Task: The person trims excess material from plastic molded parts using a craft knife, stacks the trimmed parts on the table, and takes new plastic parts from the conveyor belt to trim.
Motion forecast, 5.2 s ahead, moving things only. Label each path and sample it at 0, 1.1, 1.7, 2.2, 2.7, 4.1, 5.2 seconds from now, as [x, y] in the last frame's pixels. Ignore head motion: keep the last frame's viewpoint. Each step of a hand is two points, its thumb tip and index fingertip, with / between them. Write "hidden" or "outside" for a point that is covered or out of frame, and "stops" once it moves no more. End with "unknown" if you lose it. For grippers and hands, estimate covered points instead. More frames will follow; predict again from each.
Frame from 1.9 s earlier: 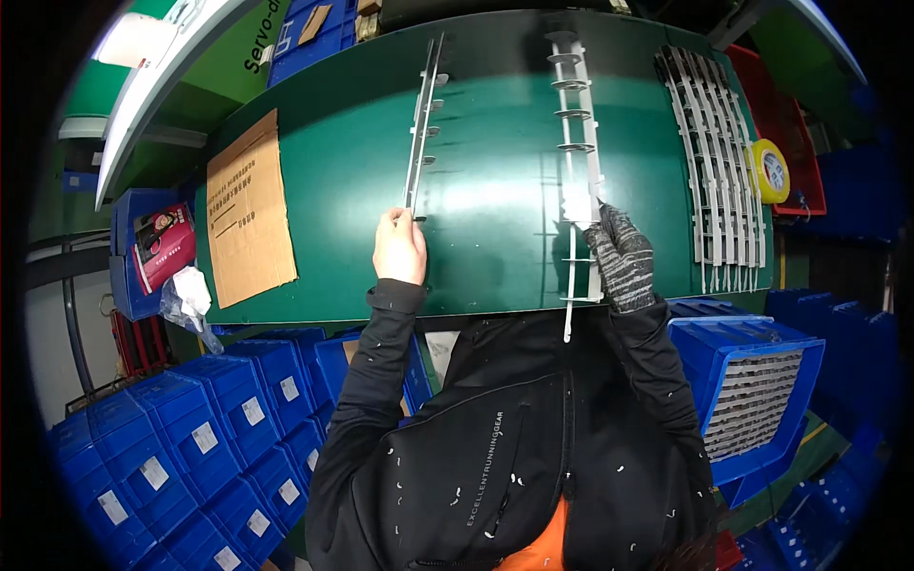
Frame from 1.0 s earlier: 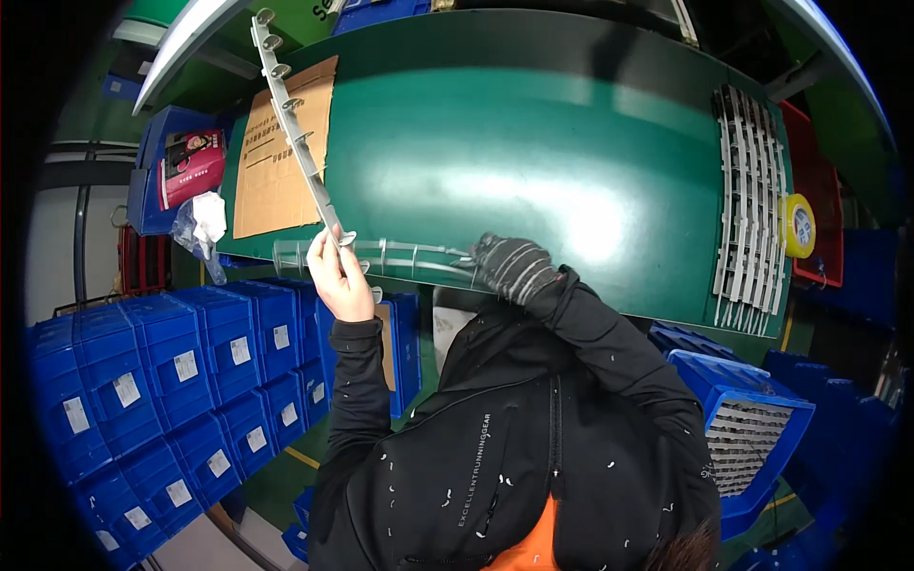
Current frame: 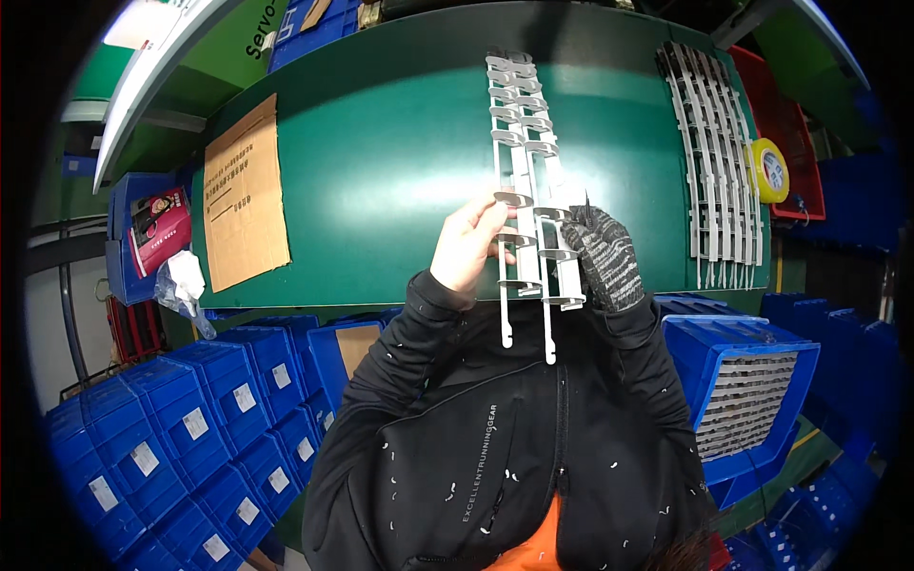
long gray plastic part with fins: [516, 178] [473, 150] [493, 138] [647, 143] [671, 157] hidden hidden
long gray plastic part with fins: [550, 183] [483, 150] [502, 134] [660, 144] [679, 157] hidden hidden
small dark cutting tool: [587, 204] hidden hidden hidden hidden [650, 274] [618, 255]
left hand: [502, 204]/[511, 194] [490, 237]/[491, 229] [505, 140]/[485, 136] [666, 145]/[638, 134] [656, 138]/[636, 121] [545, 227]/[563, 175] [490, 180]/[458, 113]
right hand: [567, 223]/[555, 219] [499, 226]/[518, 204] [521, 248]/[539, 207] [582, 302]/[587, 283] [585, 297]/[589, 280] [644, 284]/[643, 278] [613, 261]/[607, 265]

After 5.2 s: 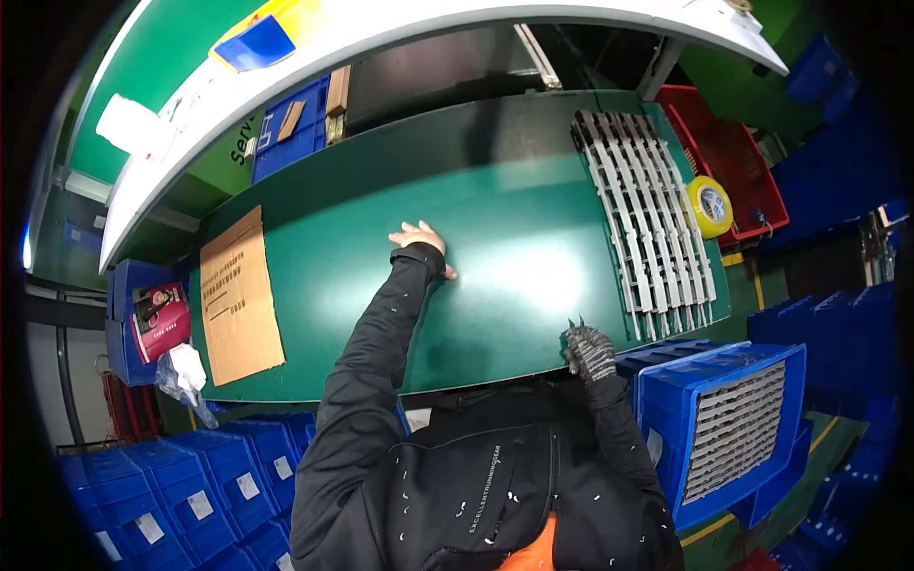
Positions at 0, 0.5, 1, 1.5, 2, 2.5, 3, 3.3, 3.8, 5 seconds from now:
left hand: [452, 279]/[418, 220] [449, 278]/[419, 219] [450, 277]/[420, 222] [454, 273]/[436, 220] [491, 302]/[492, 267] [504, 314]/[504, 277] [517, 290]/[495, 284] [517, 286]/[494, 283] [405, 167]/[398, 160] [501, 97]/[501, 84]

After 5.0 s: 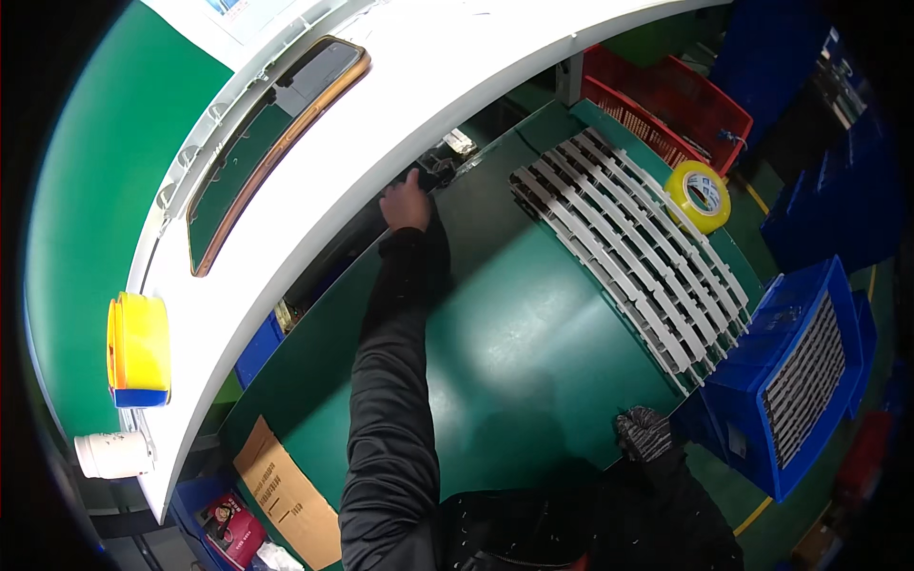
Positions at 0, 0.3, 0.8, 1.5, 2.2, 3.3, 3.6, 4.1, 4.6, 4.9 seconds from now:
long gray plastic part with fins: [426, 173] [408, 189] [426, 377] [455, 419] [533, 499] [520, 500] [517, 497] [517, 493] [538, 508] [553, 479]
long gray plastic part with fins: [444, 167] [431, 180] [465, 386] [489, 440] stops
small dark cutting tool: hidden hidden [625, 400] [586, 435] hidden [552, 467] [567, 471] [548, 480] hidden hidden
left hand: [420, 192]/[413, 176] [448, 208]/[443, 201] [495, 468]/[490, 463] [464, 437]/[445, 423] [517, 524]/[539, 515] [519, 517]/[525, 481] [516, 512]/[523, 475] [511, 503]/[523, 471] [521, 517]/[558, 481] [512, 519]/[523, 491]
right hand: [620, 423]/[625, 434] [621, 420]/[623, 428] [621, 407]/[617, 411] [593, 441]/[585, 445] [553, 448]/[547, 450] [561, 474]/[558, 465] [574, 477]/[572, 468] [557, 482]/[560, 472] [567, 461]/[547, 460] [635, 392]/[592, 399]

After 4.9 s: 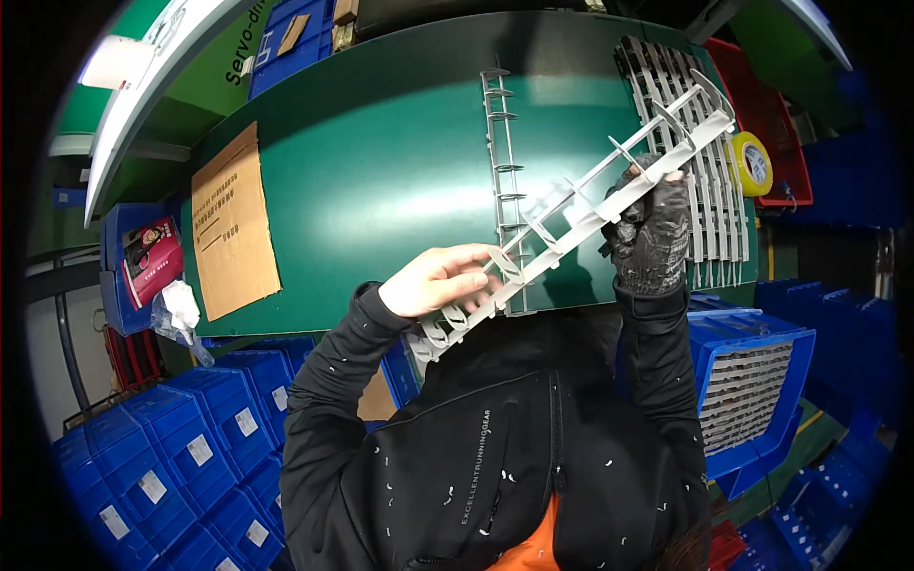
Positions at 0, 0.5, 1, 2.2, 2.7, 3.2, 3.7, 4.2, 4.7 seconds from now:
long gray plastic part with fins: [557, 236] [574, 240] [569, 217] [571, 208] [544, 169] [557, 162] [579, 178] [488, 168] [455, 172]
small dark cutting tool: hidden hidden hidden [596, 204] [523, 230] [551, 212] [580, 193] [510, 243] [507, 222]
left hand: [481, 275]/[503, 257] [493, 282]/[519, 262] [498, 264]/[512, 270] [513, 259]/[512, 212] [481, 236]/[495, 245] [495, 237]/[490, 241] [494, 253]/[500, 221] [441, 221]/[475, 225] [415, 213]/[445, 214]
right hand: [680, 177]/[638, 167] [612, 221]/[598, 213] [596, 231]/[584, 228] [593, 213]/[585, 210] [533, 245]/[530, 234] [569, 251]/[552, 271] [568, 207]/[556, 207] [513, 255]/[512, 248] [502, 234]/[514, 224]

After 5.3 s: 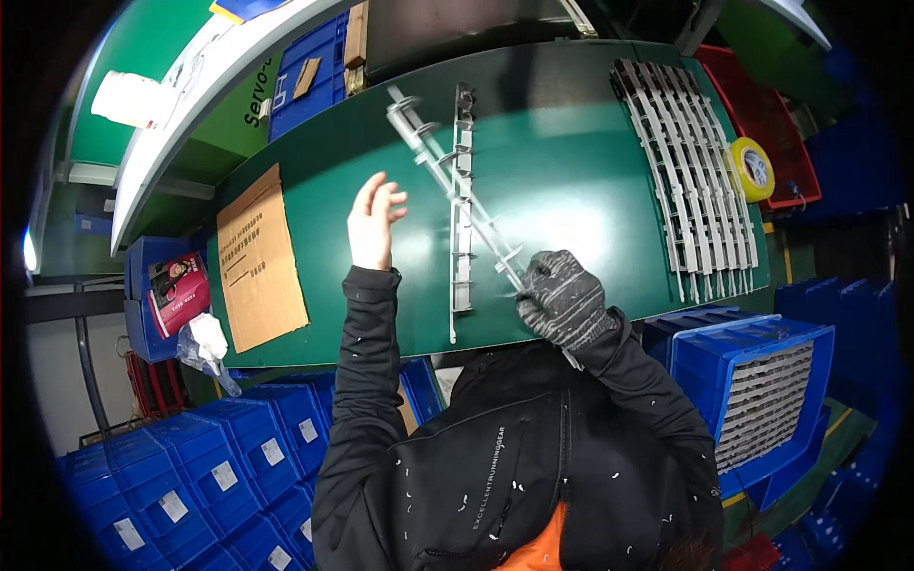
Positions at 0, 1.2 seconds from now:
long gray plastic part with fins: [478, 221] [464, 325]
left hand: [382, 190]/[382, 175] [499, 243]/[510, 256]

